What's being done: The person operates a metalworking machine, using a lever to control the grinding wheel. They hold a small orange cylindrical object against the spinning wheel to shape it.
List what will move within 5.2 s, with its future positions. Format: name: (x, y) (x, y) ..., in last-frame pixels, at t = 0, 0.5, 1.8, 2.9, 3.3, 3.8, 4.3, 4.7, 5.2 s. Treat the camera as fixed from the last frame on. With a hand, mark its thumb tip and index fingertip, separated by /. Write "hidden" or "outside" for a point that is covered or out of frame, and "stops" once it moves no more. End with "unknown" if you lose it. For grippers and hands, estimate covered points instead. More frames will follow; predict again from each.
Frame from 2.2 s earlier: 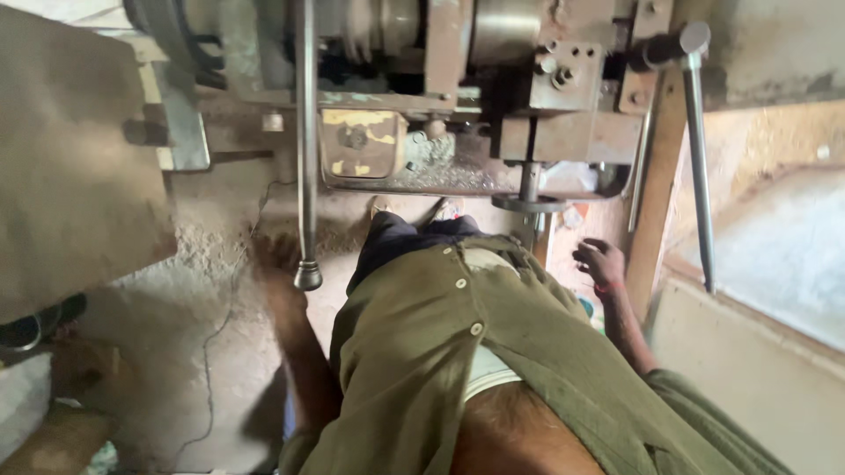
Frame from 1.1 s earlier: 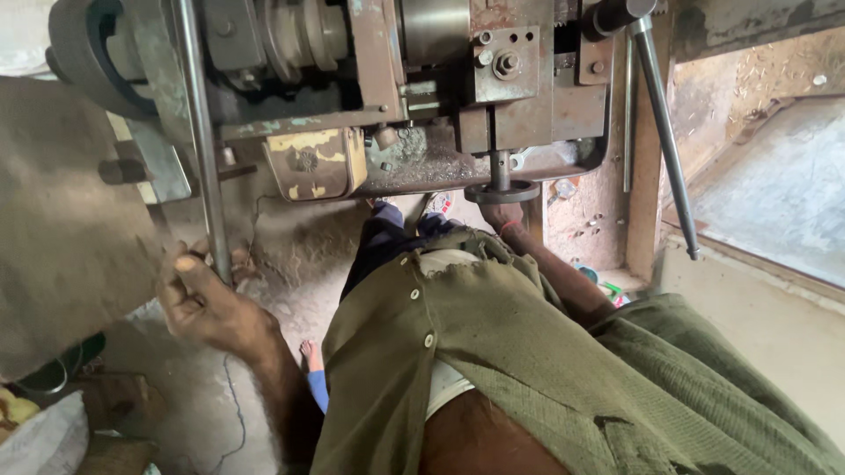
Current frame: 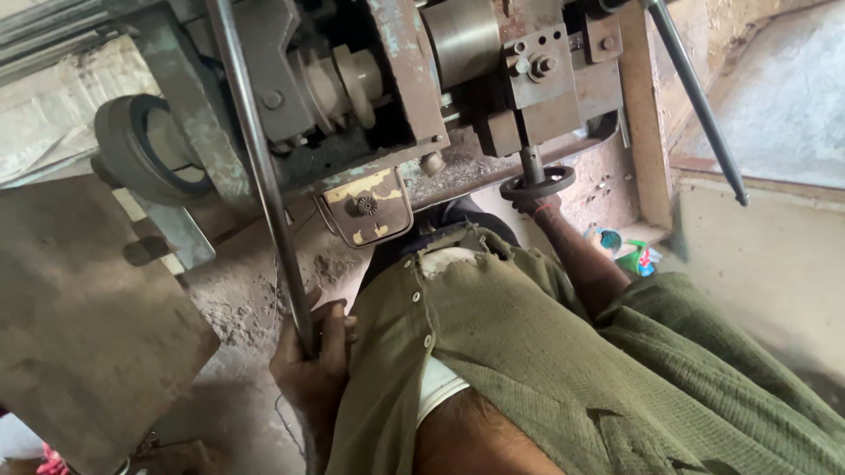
long steel lever with knob: (259, 158) (278, 162) (306, 171) (290, 170) (261, 151) (257, 147) (240, 120) (236, 119) (244, 109)
black metal handwheel: (536, 182) (544, 168) (540, 170) (535, 171) (528, 178) (522, 181) (510, 186) (503, 188) (502, 190)
left hand: (337, 311)/(320, 292) (326, 286)/(313, 278) (360, 276)/(337, 272) (342, 275)/(311, 269) (316, 279)/(288, 272) (317, 285)/(294, 276) (308, 286)/(278, 278) (299, 282)/(268, 276) (304, 280)/(281, 270)
right hand: (502, 186)/(515, 195) (511, 179)/(515, 179) (506, 186)/(509, 186) (511, 176)/(511, 179) (502, 205)/(494, 213) (498, 199)/(501, 205) (487, 211)/(490, 213) (478, 211)/(482, 210) (477, 213)/(479, 209)

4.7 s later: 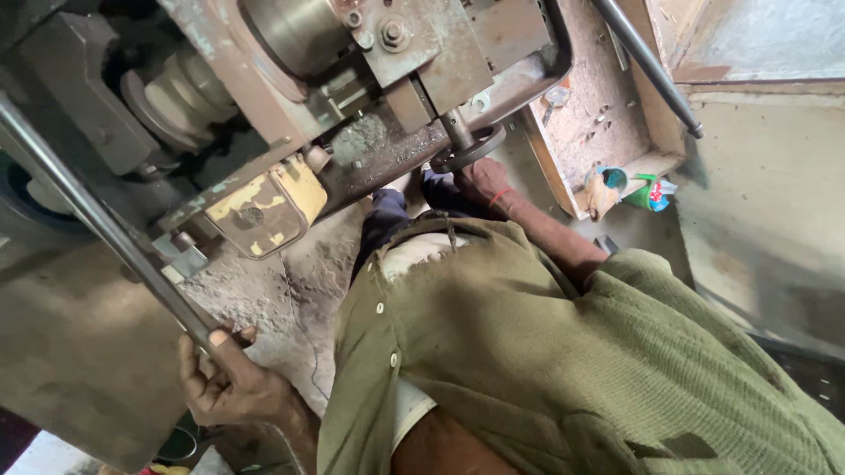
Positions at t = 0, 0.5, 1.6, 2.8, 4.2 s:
long steel lever with knob: (86, 205) (83, 197) (97, 201) (93, 235) (90, 202)
black metal handwheel: (467, 149) (467, 150) (479, 142) (488, 137) (494, 134)
left hand: (212, 334)/(187, 330) (213, 333)/(194, 326) (222, 336)/(200, 329) (129, 390)/(137, 362) (81, 433)/(86, 408)
right hand: (456, 171)/(462, 169) (457, 173)/(459, 168) (466, 165)/(463, 160) (469, 160)/(466, 154) (456, 146)/(470, 155)

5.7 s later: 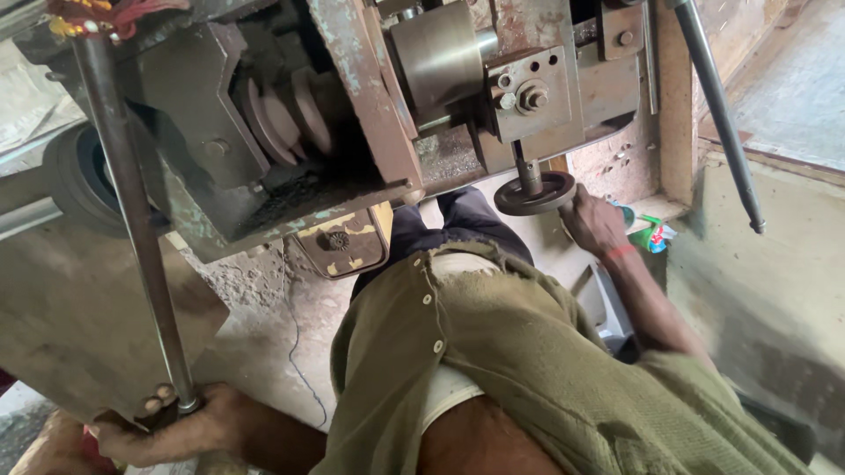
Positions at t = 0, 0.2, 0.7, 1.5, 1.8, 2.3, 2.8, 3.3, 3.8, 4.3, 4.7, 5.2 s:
long steel lever with knob: (135, 205) (142, 208) (141, 216) (144, 213) (147, 214) (139, 207) (108, 202) (105, 199) (109, 200) (112, 204) (127, 209) (131, 213)
left hand: (128, 425)/(89, 437) (148, 394)/(104, 423) (144, 406)/(102, 424) (154, 400)/(110, 419) (147, 411)/(113, 419) (115, 437)/(108, 413) (97, 428)/(108, 407) (98, 432)/(98, 411) (92, 432)/(102, 415) (88, 439)/(94, 418) (113, 428)/(99, 421) (115, 440)/(98, 428)
right hand: (553, 207)/(560, 203) (506, 211)/(511, 209) (562, 212)/(558, 222) (537, 211)/(524, 222) (580, 198)/(550, 204) (597, 191)/(562, 207) (592, 181)/(561, 212) (594, 176)/(563, 212) (590, 174)/(561, 210) (494, 203)/(496, 212) (494, 218)/(499, 202) (513, 222)/(513, 208)

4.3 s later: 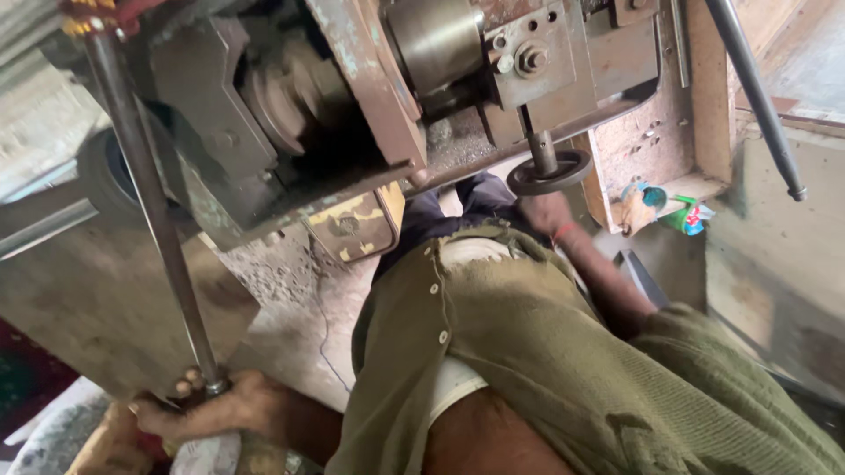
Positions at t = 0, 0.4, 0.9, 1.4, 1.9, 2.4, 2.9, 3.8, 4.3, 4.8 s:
long steel lever with knob: (149, 198) (162, 202) (169, 207) stops
left hand: (140, 413)/(145, 394) (160, 403)/(148, 396) (165, 415)/(151, 403) (180, 397)/(155, 403) (192, 387)/(163, 397) (153, 406)/(157, 391) (151, 408)/(148, 390) (160, 416)/(151, 395) (166, 417)/(157, 395) (153, 405)/(160, 392)
right hand: (519, 182)/(522, 192) (521, 198)/(525, 182) (540, 202)/(540, 188) (576, 173)/(558, 186) (628, 152)/(590, 190) (624, 152)/(591, 191) (519, 192)/(524, 188) (555, 198)/(548, 191) (586, 173)/(564, 186) (628, 152)/(596, 196)

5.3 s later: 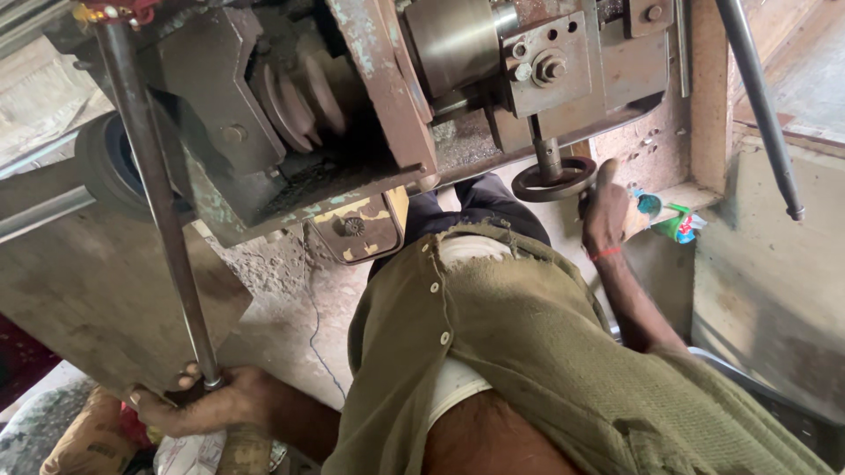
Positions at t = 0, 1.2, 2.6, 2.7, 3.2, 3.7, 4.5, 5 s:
left hand: (142, 405)/(136, 389) (136, 407)/(139, 382) (176, 387)/(144, 389) (164, 402)/(143, 391) (197, 377)/(159, 403) (170, 389)/(135, 399) (174, 380)/(139, 400) (179, 379)/(148, 396)
right hand: (599, 166)/(575, 189) (564, 200)/(556, 198) (578, 187)/(561, 209) (527, 208)/(525, 206) (524, 205)/(523, 203) (569, 198)/(554, 201) (623, 161)/(591, 201) (623, 160)/(583, 188)

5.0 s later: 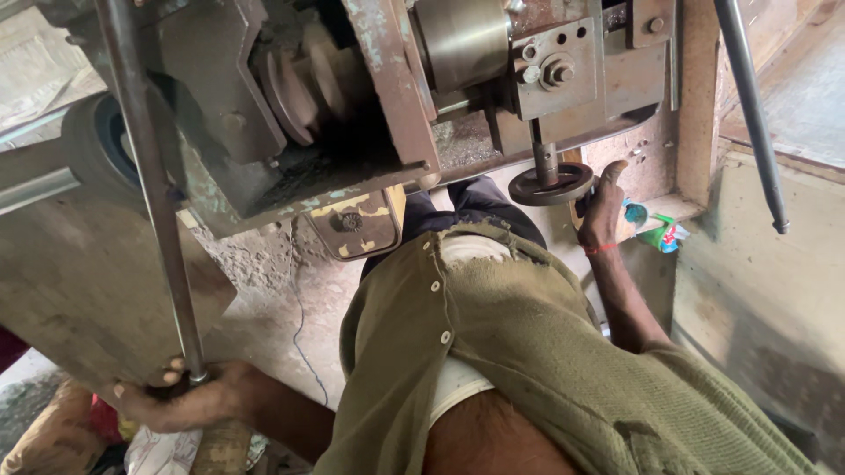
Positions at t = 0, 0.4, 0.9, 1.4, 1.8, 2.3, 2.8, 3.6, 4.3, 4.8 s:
left hand: (166, 370)/(133, 386) (184, 368)/(137, 389) (180, 366)/(138, 393) (163, 362)/(119, 391) (157, 372)/(119, 390) (169, 365)/(131, 391) (181, 385)/(136, 382) (190, 369)/(127, 398) (122, 403)/(117, 373) (124, 398)/(114, 370)
right hand: (623, 163)/(581, 190) (548, 188)/(543, 197) (546, 190)/(539, 185) (535, 194)/(529, 192) (610, 166)/(565, 174) (624, 164)/(584, 196) (540, 202)/(537, 204) (528, 194)/(527, 188) (601, 174)/(567, 184) (627, 162)/(591, 201)

